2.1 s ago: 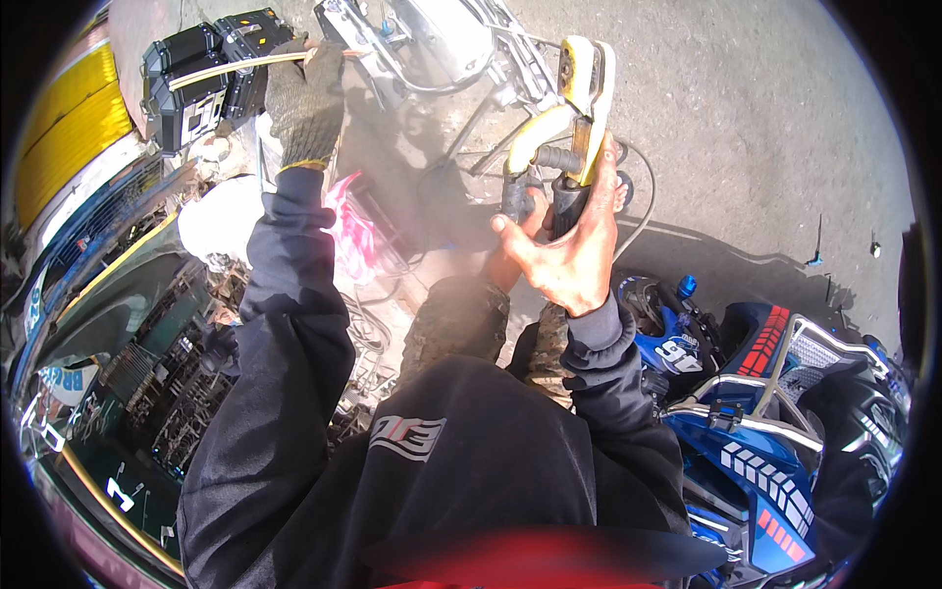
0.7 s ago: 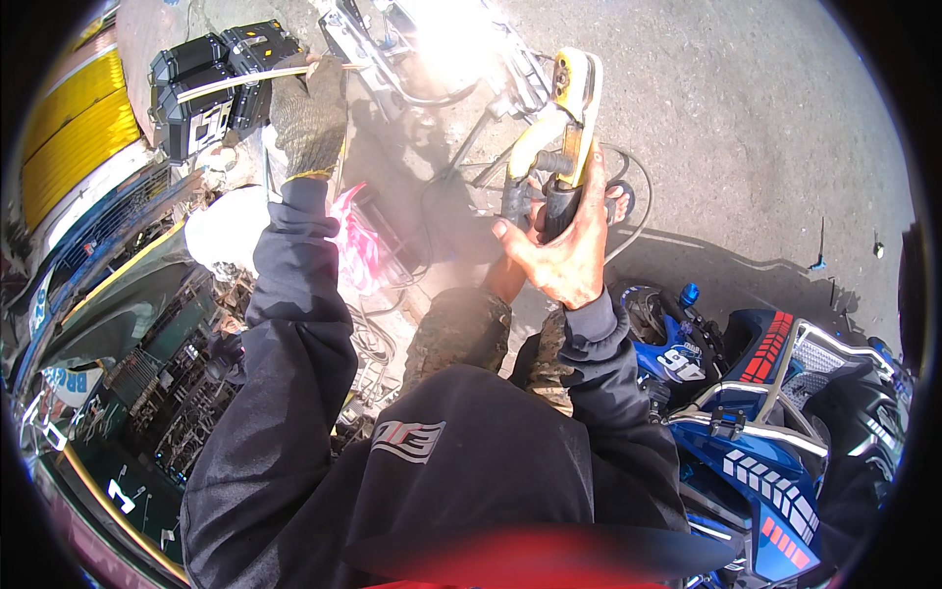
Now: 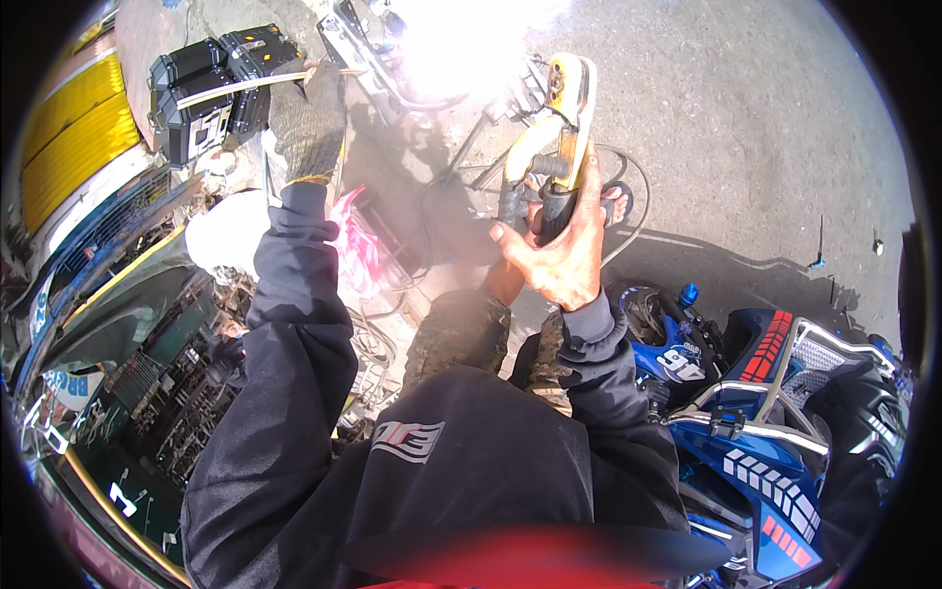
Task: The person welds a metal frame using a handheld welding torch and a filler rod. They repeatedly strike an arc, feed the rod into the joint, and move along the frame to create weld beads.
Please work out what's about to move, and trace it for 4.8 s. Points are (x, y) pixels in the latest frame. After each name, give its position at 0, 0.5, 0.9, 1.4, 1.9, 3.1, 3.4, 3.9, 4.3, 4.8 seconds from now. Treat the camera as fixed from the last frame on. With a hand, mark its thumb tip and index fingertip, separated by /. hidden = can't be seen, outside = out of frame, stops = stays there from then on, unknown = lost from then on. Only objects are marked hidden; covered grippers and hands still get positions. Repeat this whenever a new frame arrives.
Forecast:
yellow electrode holder: (561, 137) (564, 142) (556, 138) (555, 139) (554, 154) (526, 152) (526, 149) (527, 151) stops
right hand: (499, 228)/(587, 145) (495, 232)/(588, 152) (491, 227)/(582, 143) (491, 230)/(580, 148) (463, 230)/(567, 163) (438, 213)/(542, 166) (441, 209)/(549, 161) (442, 211)/(551, 164) (442, 212)/(549, 165) (437, 217)/(546, 167)

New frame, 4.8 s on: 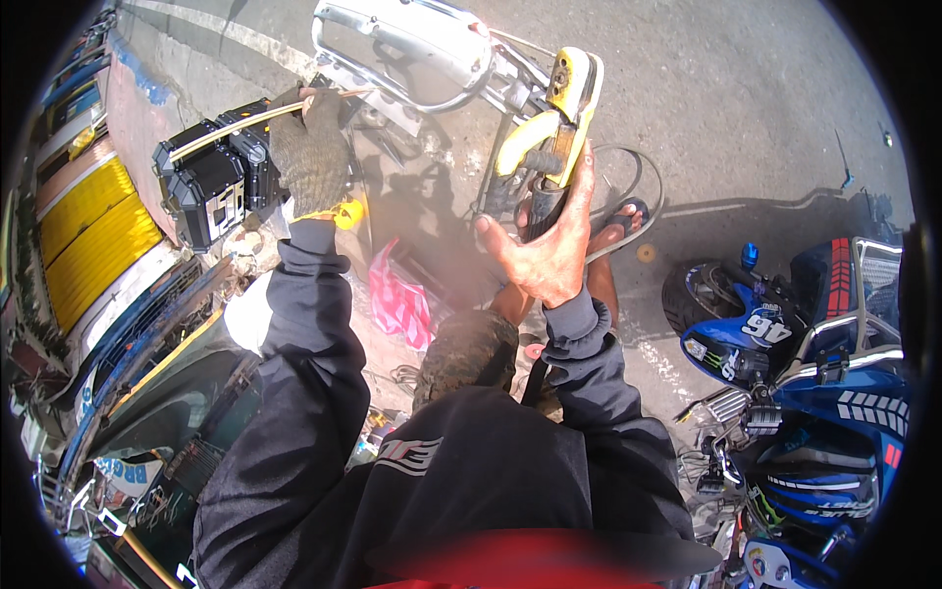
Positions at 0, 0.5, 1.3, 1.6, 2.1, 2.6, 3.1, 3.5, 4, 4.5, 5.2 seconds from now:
yellow electrode holder: (561, 130) (555, 129) (557, 132) (551, 132) (549, 131) (550, 132) (551, 135) (544, 134) stops

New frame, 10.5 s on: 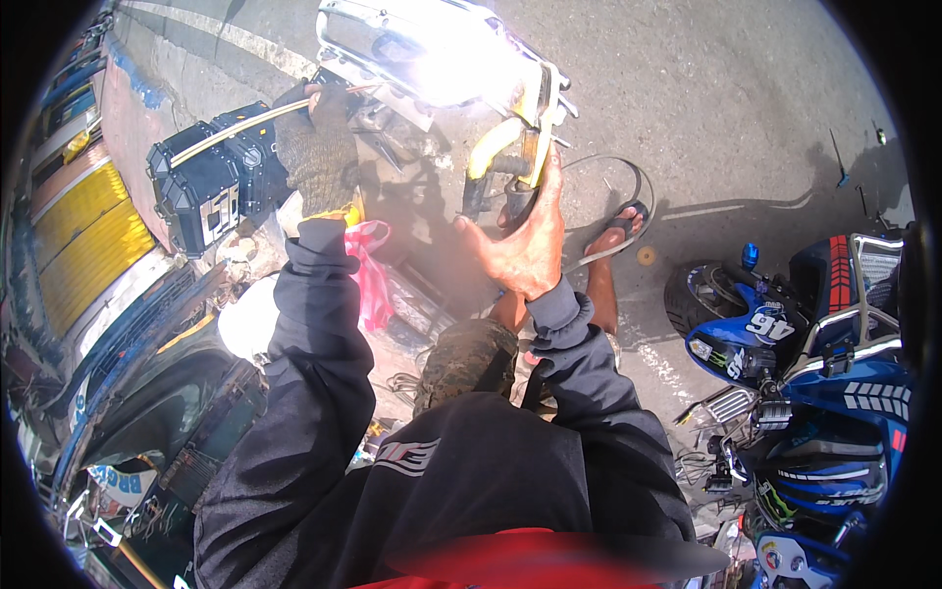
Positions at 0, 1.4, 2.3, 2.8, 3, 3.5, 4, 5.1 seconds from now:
yellow electrode holder: (530, 134) (526, 133) (532, 126) (525, 122) (527, 121) (527, 126) (529, 120) (724, 177)
bunch of welding rods: (266, 115) (265, 115) (305, 95) (329, 84) (327, 79) (287, 84) (278, 87) (314, 83)
silver metal rack frame: (431, 56) (429, 56) (464, 72) (458, 70) (465, 66) (437, 58) (436, 51) (432, 44)
left hand: (334, 88)/(324, 93) (331, 87)/(318, 91) (339, 80)/(323, 82) (341, 84)/(326, 81) (358, 79)/(337, 80) (351, 70)/(338, 77) (355, 72)/(342, 82) (361, 79)/(353, 80)
right hand: (462, 220)/(552, 139) (463, 224)/(548, 145) (468, 218)/(565, 127) (467, 216)/(561, 124) (470, 214)/(561, 123) (468, 212)/(560, 125) (472, 208)/(558, 127) (679, 189)/(711, 176)

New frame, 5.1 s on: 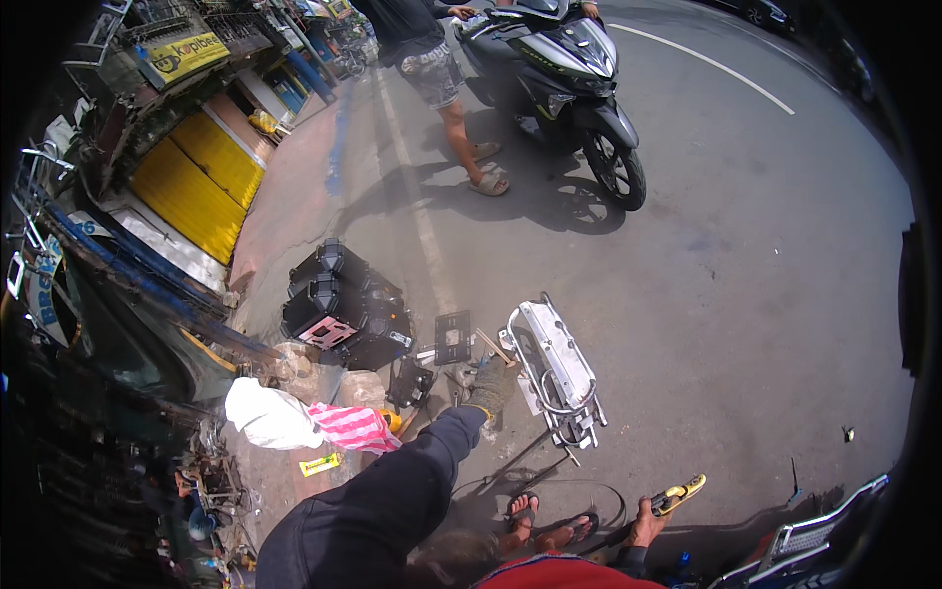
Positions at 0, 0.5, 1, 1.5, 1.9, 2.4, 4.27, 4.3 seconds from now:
yellow electrode holder: (676, 496) (694, 527) (704, 500) (695, 462) (708, 460) (710, 470) (699, 511) (699, 512)
bunch of welding rods: (493, 346) (488, 335) (485, 332) (486, 340) (553, 356) (667, 355) (531, 338) (526, 340)
silver metal rack frame: (555, 368) (558, 387) (557, 378) (550, 371) (563, 361) (563, 361) (567, 386) (565, 384)
left hand: (517, 366)/(510, 361) (513, 357)/(502, 347) (515, 358)/(504, 349) (522, 363)/(507, 354) (596, 391)/(592, 376) (681, 374)/(681, 359) (552, 356)/(564, 351) (544, 360)/(552, 353)
right hand: (643, 500)/(668, 497) (665, 532)/(667, 535) (683, 503)/(685, 506) (671, 492)/(709, 470) (684, 489)/(715, 470) (693, 511)/(694, 475) (691, 533)/(693, 507) (690, 535)/(693, 509)

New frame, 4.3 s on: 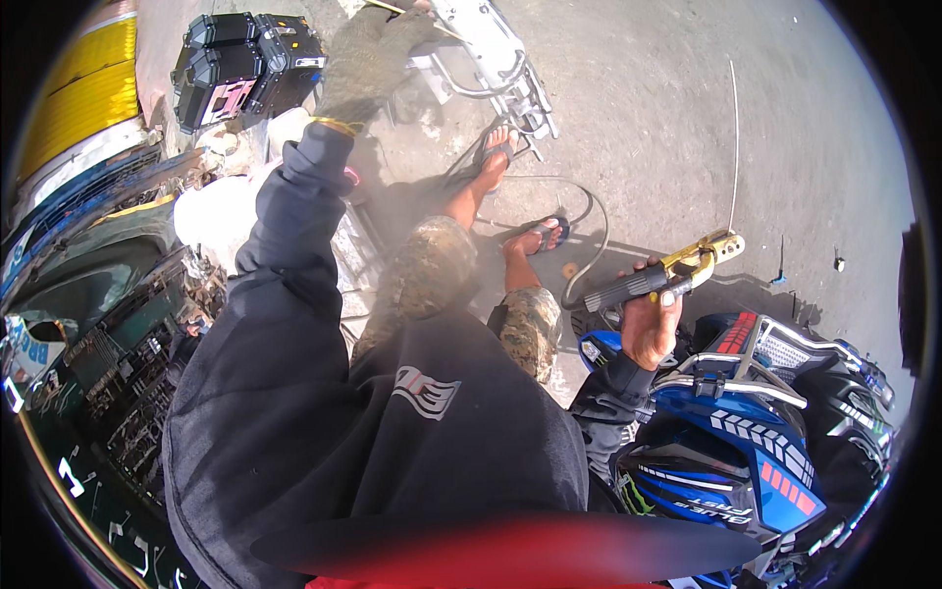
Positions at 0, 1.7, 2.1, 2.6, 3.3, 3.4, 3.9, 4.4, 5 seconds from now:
yellow electrode holder: (680, 268) (604, 187) (533, 62) (476, 28) (478, 20) (475, 19) (471, 20) (467, 10) (481, 0)
bunch of welding rods: (389, 7) (389, 51) (399, 55) (403, 71) (395, 90) (394, 89) (394, 90) (394, 87) (400, 85)
silver metal rack frame: (486, 59) (487, 52) (487, 46) (479, 37) stops
single welding electrode rod: (736, 144) (525, 43) outside outside outside outside outside outside outside
left hand: (422, 26)/(440, 16) (420, 67)/(412, 70) (428, 69)/(421, 70) (421, 80)/(421, 66) (425, 90)/(417, 74) stops
right hand: (667, 299)/(674, 258) (515, 278)/(637, 197) (467, 184)/(574, 74) (436, 130)/(507, 25) (446, 109)/(504, 17) (443, 106)/(502, 15) (442, 106)/(500, 17) (440, 103)/(498, 10) (438, 84)/(510, 1)

